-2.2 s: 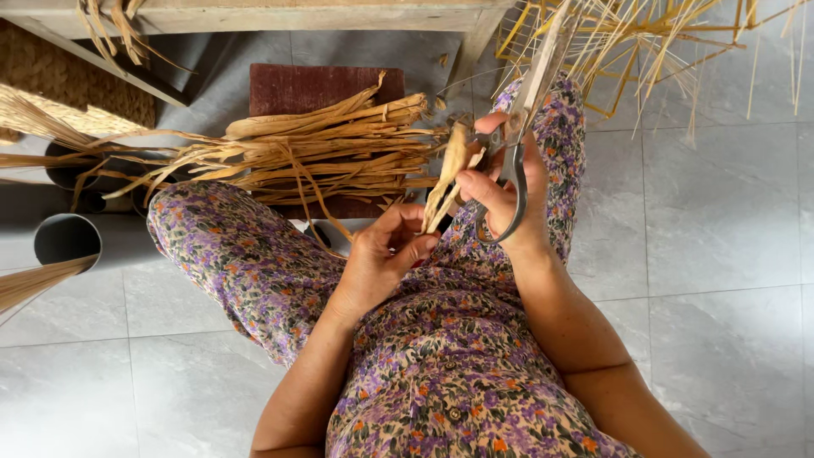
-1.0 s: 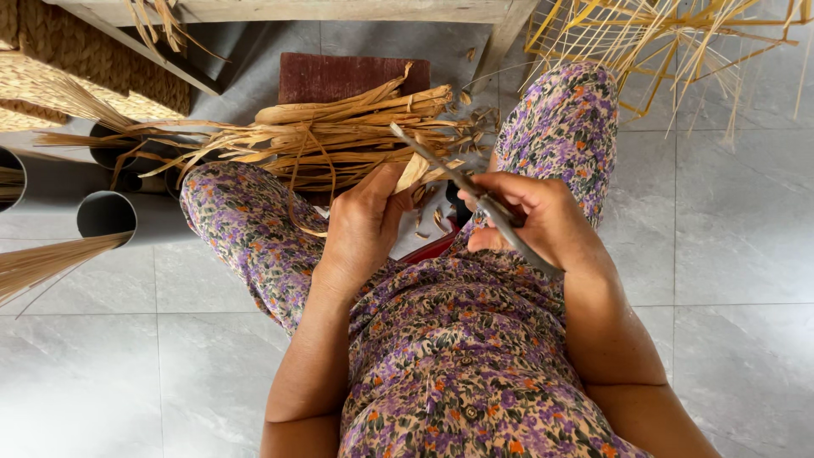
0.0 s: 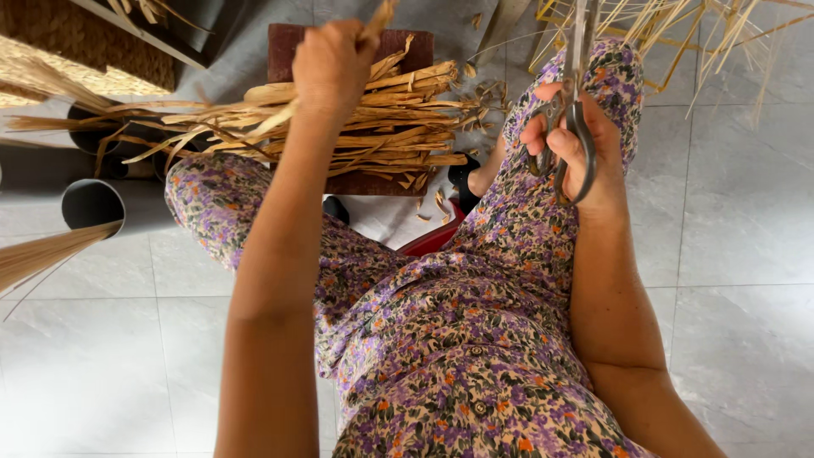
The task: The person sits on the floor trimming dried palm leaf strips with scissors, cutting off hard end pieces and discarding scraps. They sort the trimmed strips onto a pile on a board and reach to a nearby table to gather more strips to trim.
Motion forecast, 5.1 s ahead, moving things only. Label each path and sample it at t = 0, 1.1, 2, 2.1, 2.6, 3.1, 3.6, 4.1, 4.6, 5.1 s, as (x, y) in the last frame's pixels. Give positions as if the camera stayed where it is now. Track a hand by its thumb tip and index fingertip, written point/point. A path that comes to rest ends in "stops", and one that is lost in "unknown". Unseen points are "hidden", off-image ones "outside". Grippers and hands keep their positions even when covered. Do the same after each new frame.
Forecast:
large metal scissors: (571, 89) (560, 100) (566, 123) (574, 121) (578, 124) (578, 137) (568, 144) (561, 125) (554, 136) (602, 123)
small bunch of dried leaf strips: (362, 38) (393, 128) (454, 182) (452, 174) (451, 174) (450, 173) (449, 173) (430, 161) (454, 164) (460, 179)
left hand: (377, 33)/(359, 38) (385, 132)/(381, 114) (461, 189)/(477, 168) (461, 184)/(476, 164) (470, 193)/(465, 166) (476, 192)/(470, 174) (484, 191)/(476, 161) (459, 168)/(457, 156) (480, 180)/(460, 162) (476, 192)/(474, 178)
right hand: (555, 137)/(545, 93) (514, 161)/(536, 91) (499, 164)/(536, 115) (506, 162)/(543, 113) (509, 165)/(541, 116) (502, 171)/(548, 122) (496, 171)/(536, 125) (497, 174)/(525, 120) (494, 171)/(522, 125) (531, 156)/(563, 113)

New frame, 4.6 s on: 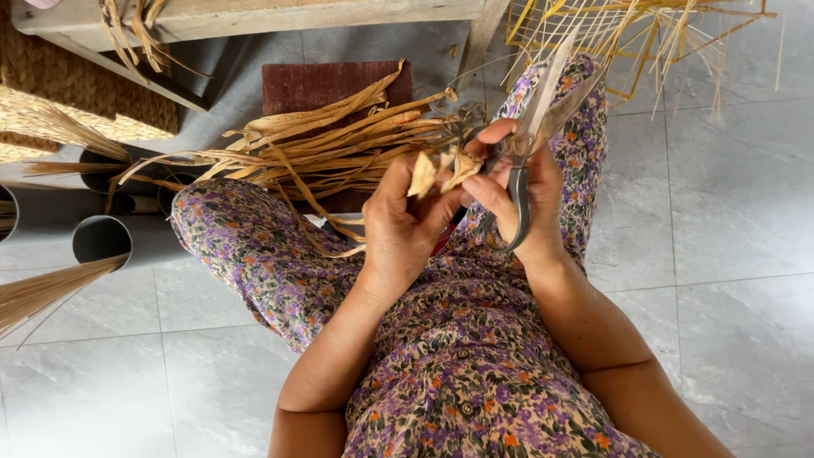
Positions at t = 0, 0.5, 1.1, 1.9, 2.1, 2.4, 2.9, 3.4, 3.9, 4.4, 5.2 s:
large metal scissors: (523, 142) (564, 128) (445, 151) (447, 158) (456, 152) (509, 128) (584, 85) (550, 114) (513, 122) (462, 152) (575, 100)
small bunch of dried leaf strips: (435, 176) (442, 189) (389, 149) (405, 152) (408, 157) (410, 157) (86, 155) (333, 81) (341, 80) (353, 146) (252, 56)
left hand: (460, 189)/(439, 173) (458, 200)/(455, 187) (399, 150)/(401, 150) (426, 170)/(423, 150) (430, 176)/(428, 158) (427, 178)/(426, 164) (53, 108)/(47, 121) (342, 80)/(332, 77) (353, 93)/(352, 89) (363, 163)/(365, 153) (281, 56)/(251, 44)
right hand: (472, 179)/(493, 136) (505, 163)/(528, 122) (425, 220)/(444, 142) (427, 205)/(446, 153) (434, 197)/(451, 152) (478, 155)/(486, 132) (572, 104)/(553, 95) (527, 132)/(526, 115) (484, 155)/(504, 114) (453, 207)/(453, 150) (557, 135)/(551, 108)

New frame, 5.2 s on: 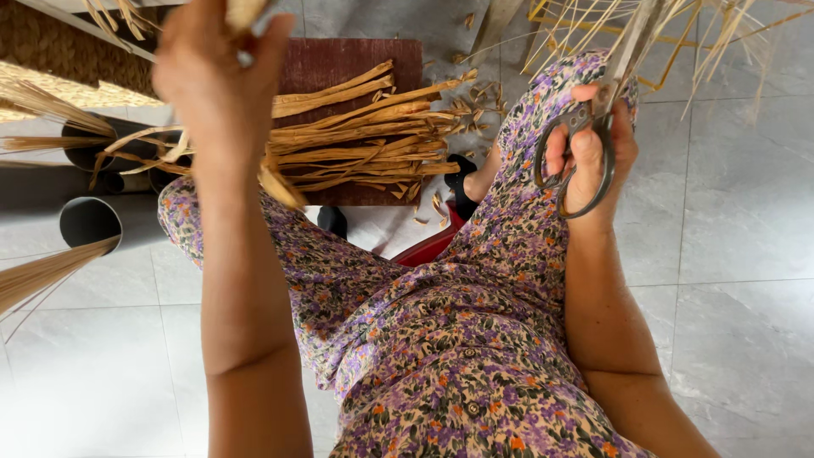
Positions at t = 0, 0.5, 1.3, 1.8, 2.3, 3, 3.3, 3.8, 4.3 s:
large metal scissors: (607, 95) (581, 113) (590, 113) (568, 122) (483, 134) (443, 169) (467, 156) (575, 119) (590, 105)
small bunch of dried leaf strips: (244, 25) (347, 81) (406, 147) (424, 176) (386, 150) (379, 149) (408, 154) (221, 117) (348, 45)
left hand: (277, 27)/(242, 12) (357, 87)/(336, 75) (419, 171)/(423, 152) (443, 198)/(444, 170) (411, 166)/(419, 154) (406, 161)/(411, 151) (432, 174)/(431, 158) (228, 103)/(227, 71) (349, 53)/(334, 50)
right hand: (582, 135)/(577, 101) (549, 150)/(559, 109) (504, 170)/(555, 104) (491, 175)/(535, 116) (445, 204)/(478, 128) (417, 232)/(442, 154) (436, 203)/(460, 140) (544, 140)/(545, 107) (560, 130)/(565, 107)

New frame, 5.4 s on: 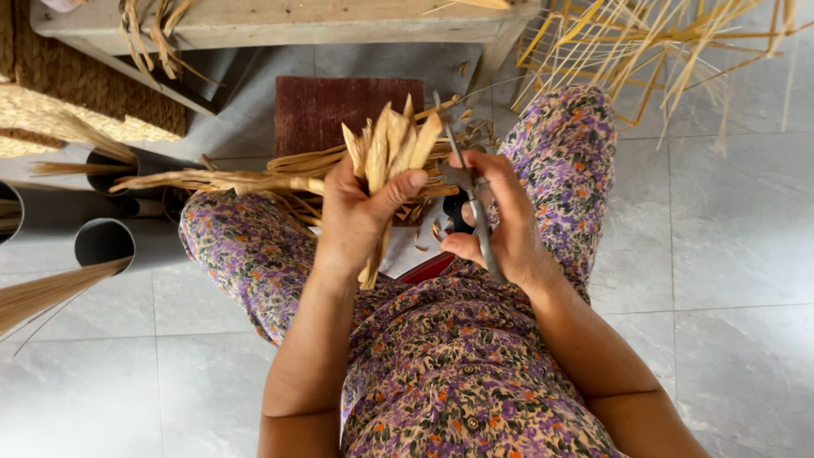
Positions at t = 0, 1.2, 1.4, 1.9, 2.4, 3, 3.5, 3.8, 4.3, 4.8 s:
large metal scissors: (463, 172) (611, 122) (598, 131) (572, 147) (499, 156) (492, 158) (548, 131) (544, 140) (530, 139) (511, 143)
small bunch of dried leaf strips: (385, 155) (207, 93) (253, 66) (401, 123) (339, 104) (378, 138) (392, 109) (395, 138) (336, 134) (378, 172)
left hand: (420, 175)/(407, 135) (262, 83)/(264, 76) (306, 51)/(284, 62) (407, 136)/(390, 129) (369, 118)/(371, 111) (403, 154)/(403, 149) (387, 132)/(370, 123) (387, 151)/(378, 141) (372, 153)/(369, 142) (411, 191)/(415, 173)
right hand: (442, 244)/(466, 157) (611, 157)/(574, 127) (601, 152)/(572, 130) (558, 177)/(546, 143) (473, 201)/(491, 149) (471, 199)/(484, 152) (532, 165)/(525, 135) (530, 172)/(523, 137) (478, 177)/(505, 125) (457, 181)/(481, 132)

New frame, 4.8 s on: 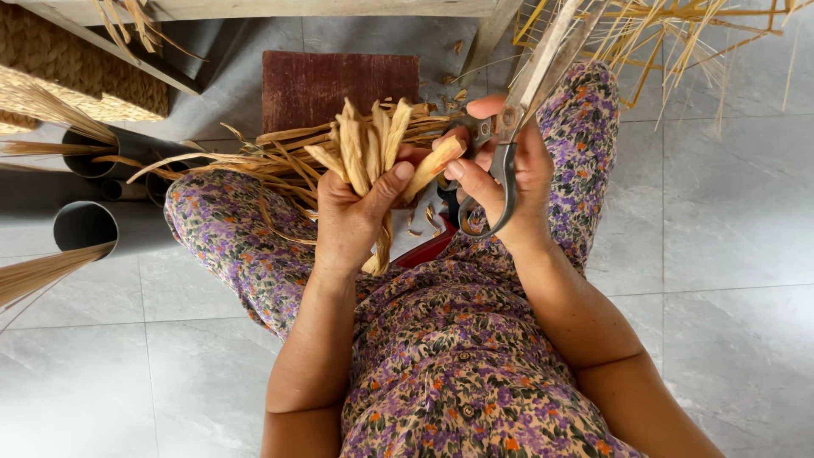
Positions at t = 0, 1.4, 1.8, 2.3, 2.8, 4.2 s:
large metal scissors: (509, 122) (484, 147) (438, 178) (441, 172) (447, 178) (559, 141)
small bunch of dried leaf strips: (371, 153) (382, 160) (376, 159) (384, 162) stops
left hand: (406, 173)/(410, 154) (409, 179)/(412, 166) (404, 169)/(403, 153) (416, 176)/(414, 163) (420, 179)/(419, 166) (432, 177)/(426, 167)
right hand: (454, 162)/(479, 111) (444, 194)/(463, 132) (408, 231)/(435, 156) (420, 227)/(433, 165) (429, 218)/(439, 174) (514, 162)/(535, 112)

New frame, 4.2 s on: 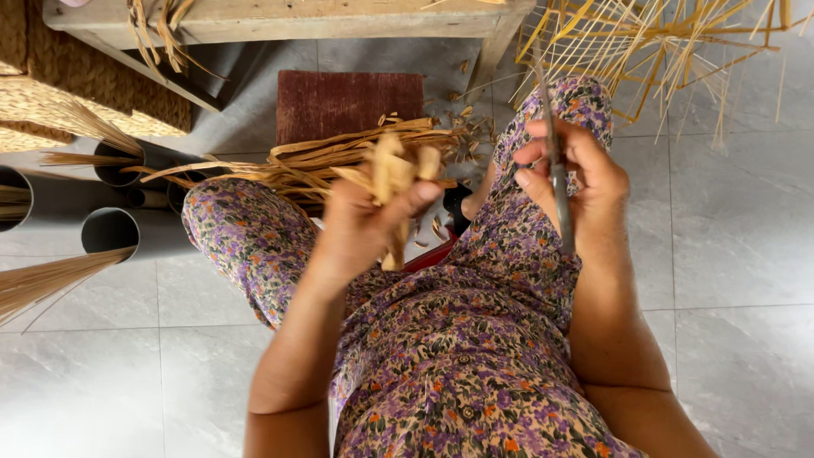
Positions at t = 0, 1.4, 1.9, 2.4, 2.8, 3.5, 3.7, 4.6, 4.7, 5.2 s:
large metal scissors: (556, 153) (441, 159) (430, 180) (482, 123) (493, 114) (457, 197) (436, 200) (475, 161) (474, 166) (489, 163)
large bundle of dried leaf strips: (328, 160) (328, 160) (328, 160) (328, 160) (352, 175) (344, 164) (351, 159) (386, 160) (390, 163) (400, 166)
right hand: (513, 173)/(532, 125) (437, 191)/(441, 158) (430, 212)/(434, 177) (472, 148)/(474, 123) (486, 132)/(487, 106) (435, 187)/(449, 184) (412, 195)/(428, 187) (464, 170)/(477, 151) (464, 176)/(473, 158) (465, 157)/(489, 146)

